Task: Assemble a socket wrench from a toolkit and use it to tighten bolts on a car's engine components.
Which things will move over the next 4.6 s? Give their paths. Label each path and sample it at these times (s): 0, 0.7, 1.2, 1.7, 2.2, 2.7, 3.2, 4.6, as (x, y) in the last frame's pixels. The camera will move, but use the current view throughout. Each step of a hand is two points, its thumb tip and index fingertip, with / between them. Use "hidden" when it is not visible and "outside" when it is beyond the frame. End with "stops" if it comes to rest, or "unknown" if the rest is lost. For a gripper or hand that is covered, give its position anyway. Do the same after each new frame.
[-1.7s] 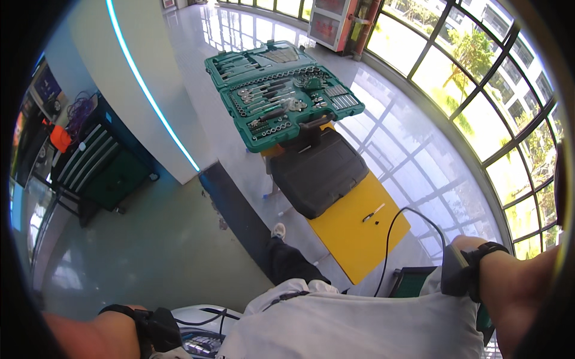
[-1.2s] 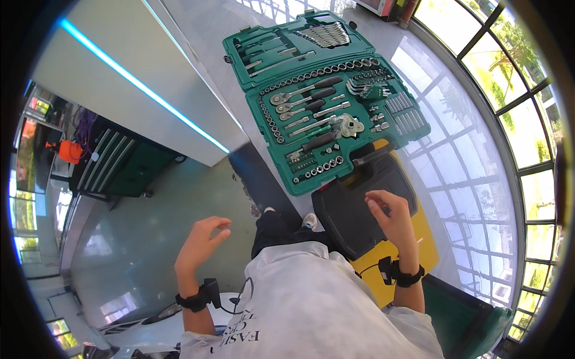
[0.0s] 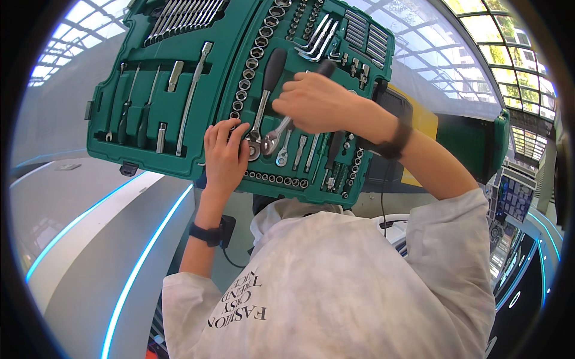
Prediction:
medium ratchet with black handle: (296, 108) (410, 182) (419, 201) (400, 232) (382, 233) (382, 244) (377, 254) (377, 256)
long chrome extension bar: (312, 151) (323, 114) (382, 182) (369, 223) (345, 225) (345, 217) (336, 223) (374, 252)
left hand: (247, 142)/(249, 127) (325, 128)/(316, 126) (379, 189)/(386, 177) (369, 228)/(373, 218) (312, 206)/(313, 199) (222, 166)/(218, 154) (223, 156)/(221, 146) (292, 119)/(285, 111)
right hand: (303, 116)/(298, 111) (420, 172)/(398, 180) (427, 186)/(407, 199) (405, 218)/(387, 230) (367, 233)/(373, 230) (366, 237)/(373, 235) (361, 246)/(367, 245) (372, 257)/(372, 254)

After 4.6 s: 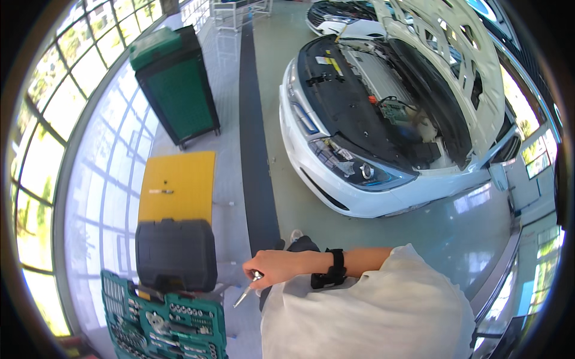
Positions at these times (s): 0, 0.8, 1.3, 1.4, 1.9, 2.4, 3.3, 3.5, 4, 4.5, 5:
medium ratchet with black handle: (258, 275) (380, 148) (380, 155) (380, 153) (383, 155) (342, 151) (274, 305) (269, 311) (234, 308) (217, 298) (246, 304)
long chrome extension bar: (245, 293) (377, 144) (369, 148) (370, 147) (371, 148) (322, 154) (271, 325) (265, 329) (235, 331) (222, 321) (237, 323)
small chrome socket: hidden (332, 96) (367, 89) (368, 90) (367, 86) (263, 141) outside outside outside hidden hidden
left hand: outside (328, 104)/(327, 102) (366, 94)/(366, 93) (366, 95)/(366, 94) (365, 92)/(366, 91) (269, 146)/(266, 146) outside outside outside outside outside
right hand: (256, 288)/(258, 278) (375, 149)/(379, 149) (375, 152)/(380, 155) (376, 151)/(381, 154) (377, 153)/(382, 155) (337, 153)/(336, 151) (276, 313)/(270, 313) (270, 317)/(264, 317) (236, 316)/(230, 317) (220, 305)/(216, 306) (244, 313)/(241, 312)

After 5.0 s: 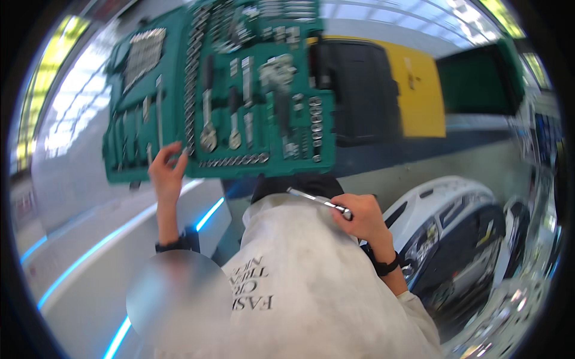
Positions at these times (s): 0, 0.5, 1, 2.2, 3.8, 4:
medium ratchet with black handle: (349, 214) (403, 272) (343, 303) (397, 273) (403, 259) hidden
long chrome extension bar: (314, 198) (404, 251) (353, 293) (400, 261) (395, 251) hidden
small chrome socket: (184, 153) (417, 185) (461, 258) (462, 262) hidden hidden
left hand: (183, 158)/(179, 152) (409, 189)/(412, 187) (457, 258)/(460, 256) (459, 261)/(460, 261) (426, 261)/(427, 255) (436, 253)/(435, 245)
right hand: (334, 210)/(335, 206) (398, 264)/(397, 261) (346, 300)/(344, 301) (400, 269)/(396, 270) (405, 259)/(407, 256) (406, 249)/(407, 244)

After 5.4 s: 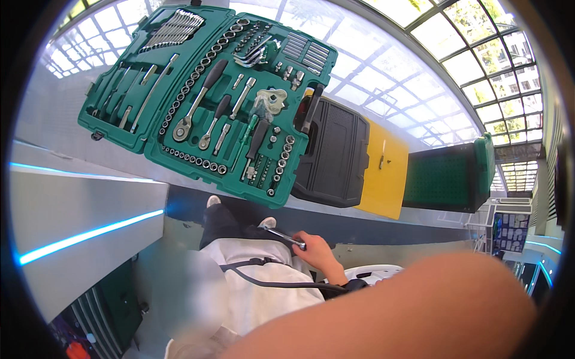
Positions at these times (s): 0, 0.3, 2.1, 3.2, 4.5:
medium ratchet with black handle: (303, 245) (318, 251) (292, 240) (249, 165) (205, 97)
long chrome extension bar: (281, 235) (297, 241) (285, 234) (239, 161) (136, 204)
small chrome socket: hidden (372, 294) (151, 141) hidden (163, 127)
left hand: (352, 289)/(356, 283) (348, 284)/(353, 278) (155, 150)/(160, 143) (178, 151)/(185, 122) (136, 210)/(130, 213)
right hand: (299, 248)/(300, 239) (308, 251)/(309, 244) (290, 245)/(294, 241) (262, 194)/(265, 188) (219, 134)/(205, 126)

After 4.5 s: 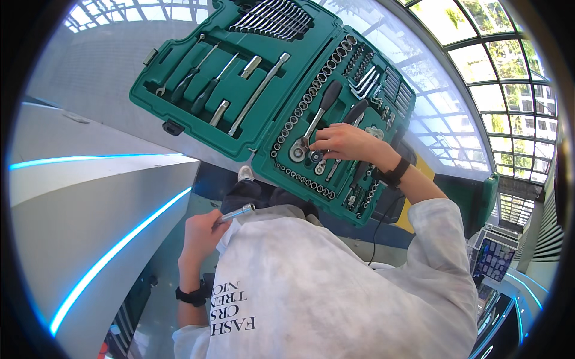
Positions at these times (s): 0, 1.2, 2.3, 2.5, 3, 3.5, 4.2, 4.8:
long chrome extension bar: (230, 216) (342, 184) (351, 159) stops
small ratchet with black handle: (323, 162) (323, 162) (323, 162) (323, 162) (323, 162) (319, 153) (299, 152) outside
short chrome extension bar: (361, 112) (361, 112) (362, 108) (377, 121) (398, 195) (404, 197) (393, 199) (399, 218)
left hand: (227, 221)/(218, 224) (324, 205)/(329, 194) (319, 180)/(323, 169) (325, 157)/(325, 144) (331, 142)/(318, 133) (329, 158)/(328, 152) (312, 160)/(315, 157) outside
right hand: (327, 160)/(316, 149) (353, 176)/(354, 168) (348, 111)/(355, 106) (355, 122)/(362, 117) (375, 199)/(379, 188) (376, 198)/(381, 188) (376, 202)/(375, 193) (386, 220)/(386, 216)

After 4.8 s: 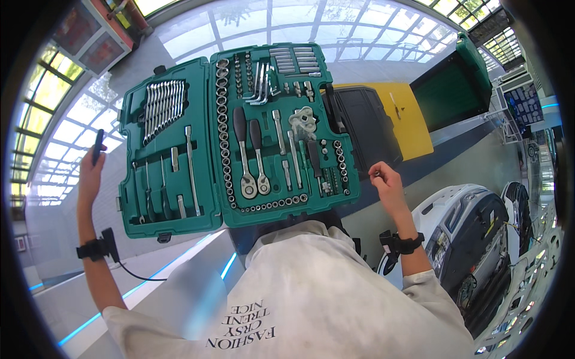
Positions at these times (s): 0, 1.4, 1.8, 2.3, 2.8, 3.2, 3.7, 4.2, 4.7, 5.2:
small ratchet with black handle: (96, 154) (235, 208) (248, 186) (268, 183) (283, 209) (277, 233) (281, 238) (253, 234) (223, 259) (208, 268)
short chrome extension bar: (376, 174) (303, 162) (298, 187) (300, 197) hidden hidden hidden (277, 249) (250, 266) (234, 283)
left hand: (104, 153)/(105, 149) (234, 199)/(238, 196) (227, 168)/(240, 170) (258, 160)/(271, 165) (278, 188)/(287, 195) (271, 214)/(281, 219) (274, 220)/(284, 225) (254, 240)/(262, 228) (255, 287)/(244, 266) (236, 306)/(230, 283)
right hand: (378, 178)/(375, 175) (306, 173)/(297, 166) (298, 199)/(289, 189) (304, 205)/(293, 196) (318, 218)/(302, 212) (311, 246)/(309, 240) (311, 248)/(308, 245) (289, 257)/(280, 252) (269, 268)/(257, 264) (253, 286)/(239, 283)

